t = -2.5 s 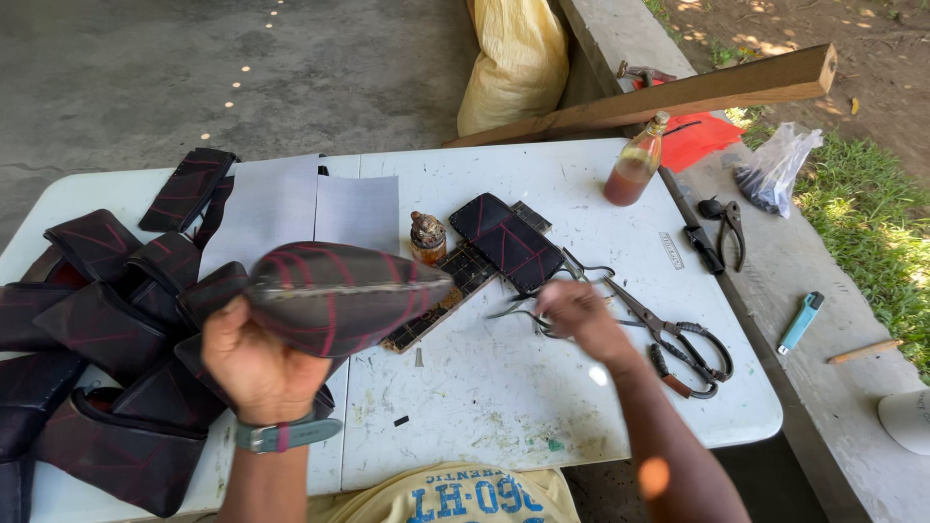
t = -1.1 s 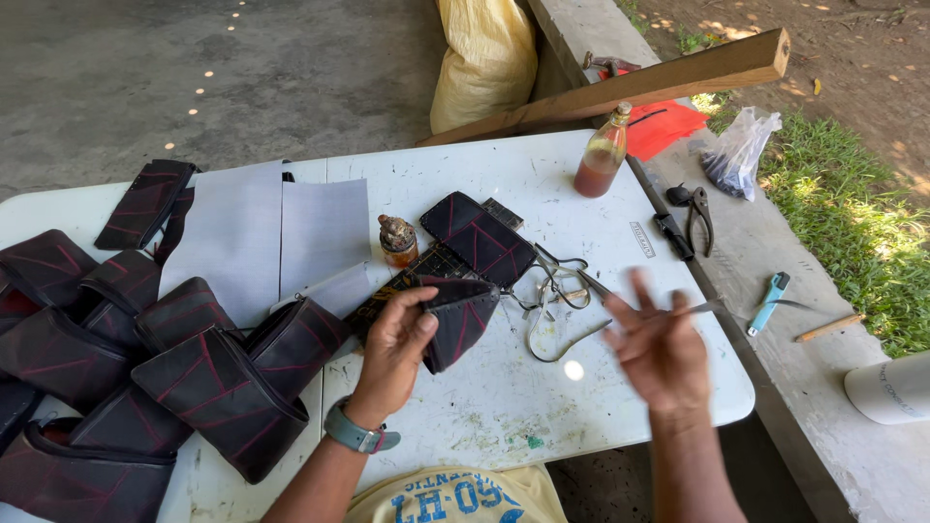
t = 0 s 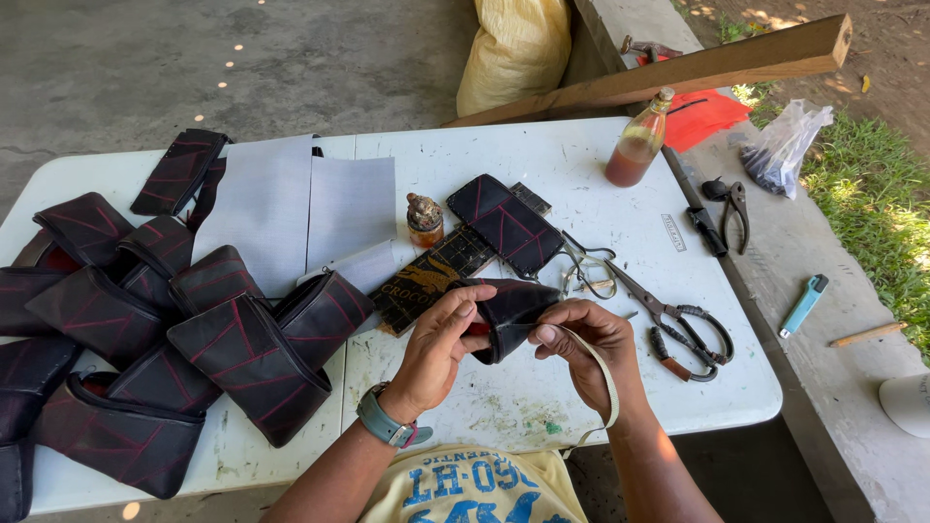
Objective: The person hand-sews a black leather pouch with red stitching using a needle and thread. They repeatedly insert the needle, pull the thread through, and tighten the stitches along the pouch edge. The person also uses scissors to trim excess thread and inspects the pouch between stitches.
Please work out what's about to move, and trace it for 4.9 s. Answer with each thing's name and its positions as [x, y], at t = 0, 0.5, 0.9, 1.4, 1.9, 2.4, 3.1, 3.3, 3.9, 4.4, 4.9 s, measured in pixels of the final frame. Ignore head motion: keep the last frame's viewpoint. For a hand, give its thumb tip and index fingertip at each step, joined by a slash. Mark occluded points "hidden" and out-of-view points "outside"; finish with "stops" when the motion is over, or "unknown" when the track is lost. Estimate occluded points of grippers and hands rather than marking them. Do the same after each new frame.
black leather pouch with red stitching: [509, 314] [505, 318] [508, 316] [504, 320] [499, 325] [491, 326] [483, 333] [483, 338] [478, 354] [463, 352] [455, 352]
thin black leather strip with pale backing: [599, 363] [574, 363] [571, 362] [575, 351] [566, 354] [554, 353] [585, 331] [585, 324] [534, 357] [495, 374] [495, 363]
left hand: [465, 303]/[493, 292] [467, 306]/[499, 299] [476, 312]/[499, 302] [495, 338]/[481, 306] [492, 343]/[477, 322] [497, 337]/[470, 320] [496, 332]/[465, 305] [495, 339]/[465, 315] [441, 381]/[425, 353] [447, 411]/[429, 348] [441, 403]/[425, 349]
right hand: [545, 331]/[545, 322] [531, 330]/[550, 318] [528, 330]/[549, 319] [549, 319]/[551, 312] [538, 319]/[545, 313] [530, 324]/[535, 318] [562, 311]/[563, 306] [565, 314]/[568, 306] [510, 350]/[503, 344] [477, 370]/[475, 362] [481, 365]/[487, 353]

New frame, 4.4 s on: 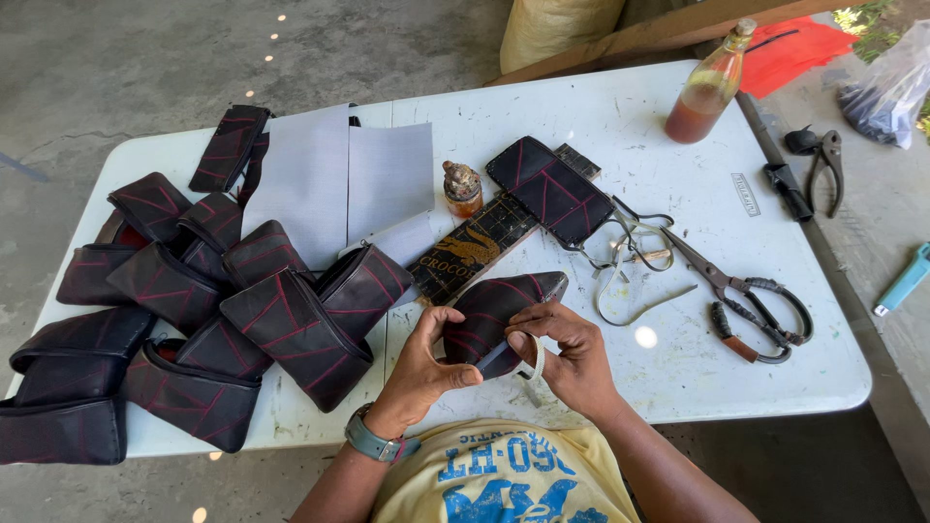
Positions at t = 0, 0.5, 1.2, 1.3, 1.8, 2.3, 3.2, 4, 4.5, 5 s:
black leather pouch with red stitching: [497, 321] [490, 320] [489, 320] [486, 327] [480, 330] [479, 335] [480, 347] [487, 350] [485, 348] [511, 304]
thin black leather strip with pale backing: [530, 344] [532, 333] [525, 332] [518, 335] [515, 325] [525, 314] [535, 323] [548, 310] [554, 319] [544, 339]
left hand: [479, 380]/[465, 316] [474, 372]/[460, 317] [470, 378]/[458, 318] [469, 381]/[459, 319] [464, 386]/[469, 313] [451, 399]/[458, 303] [443, 412]/[460, 326] [445, 414]/[461, 333] [441, 418]/[460, 335] [526, 368]/[515, 324]
right hand: [512, 340]/[510, 332] [517, 334]/[524, 322] [507, 336]/[517, 325] [504, 339]/[514, 327] [507, 326]/[510, 317] [526, 309]/[530, 301] [543, 319]/[544, 314] [572, 279]/[577, 281] [580, 290]/[581, 294] [541, 344]/[533, 338]

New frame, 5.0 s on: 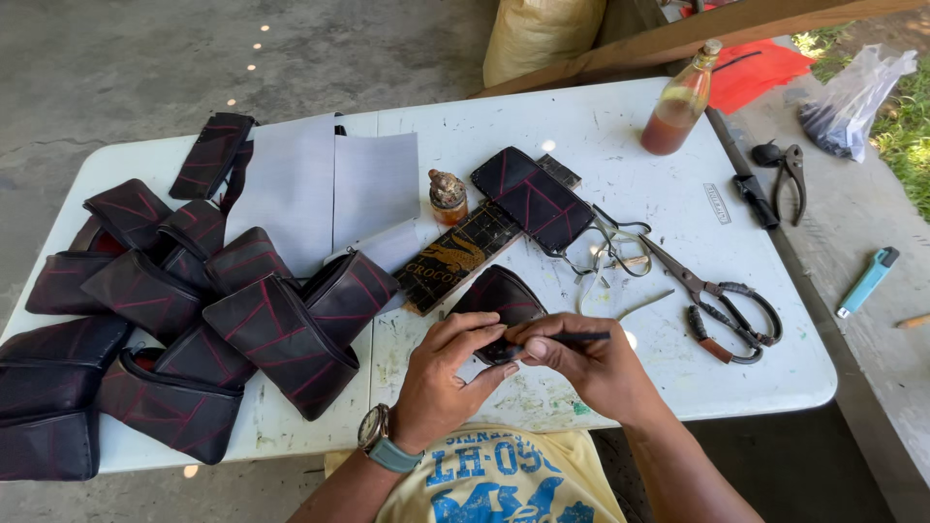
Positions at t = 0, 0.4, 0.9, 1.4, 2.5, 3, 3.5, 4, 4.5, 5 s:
black leather pouch with red stitching: [498, 307] [492, 308] [482, 308] [489, 310] [491, 317] [492, 317] [499, 343] [485, 410] [468, 399] [547, 291]
thin black leather strip with pale backing: [530, 340] [525, 353] [512, 364] [513, 323] [515, 322] [519, 317] hidden hidden hidden [554, 305]
large scissors with wrapped handles: [705, 292] [705, 292] [705, 292] [705, 292] [705, 292] [705, 292] [705, 292] [705, 292] [705, 284] [773, 285]
left hand: [514, 369]/[503, 326] [505, 369]/[493, 336] [489, 367]/[474, 336] [490, 366]/[477, 337] [487, 372]/[474, 341] [484, 372]/[471, 342] [485, 410]/[477, 356] [501, 411]/[501, 393] [488, 447]/[494, 441] [536, 322]/[549, 302]
right hand: [528, 345]/[520, 339] [563, 354]/[567, 344] [557, 374]/[560, 369] [546, 316]/[548, 312] [531, 309]/[538, 310] [542, 300]/[531, 260] [510, 380]/[492, 287] [516, 427]/[528, 407] [731, 325]/[741, 284] [756, 325]/[778, 304]

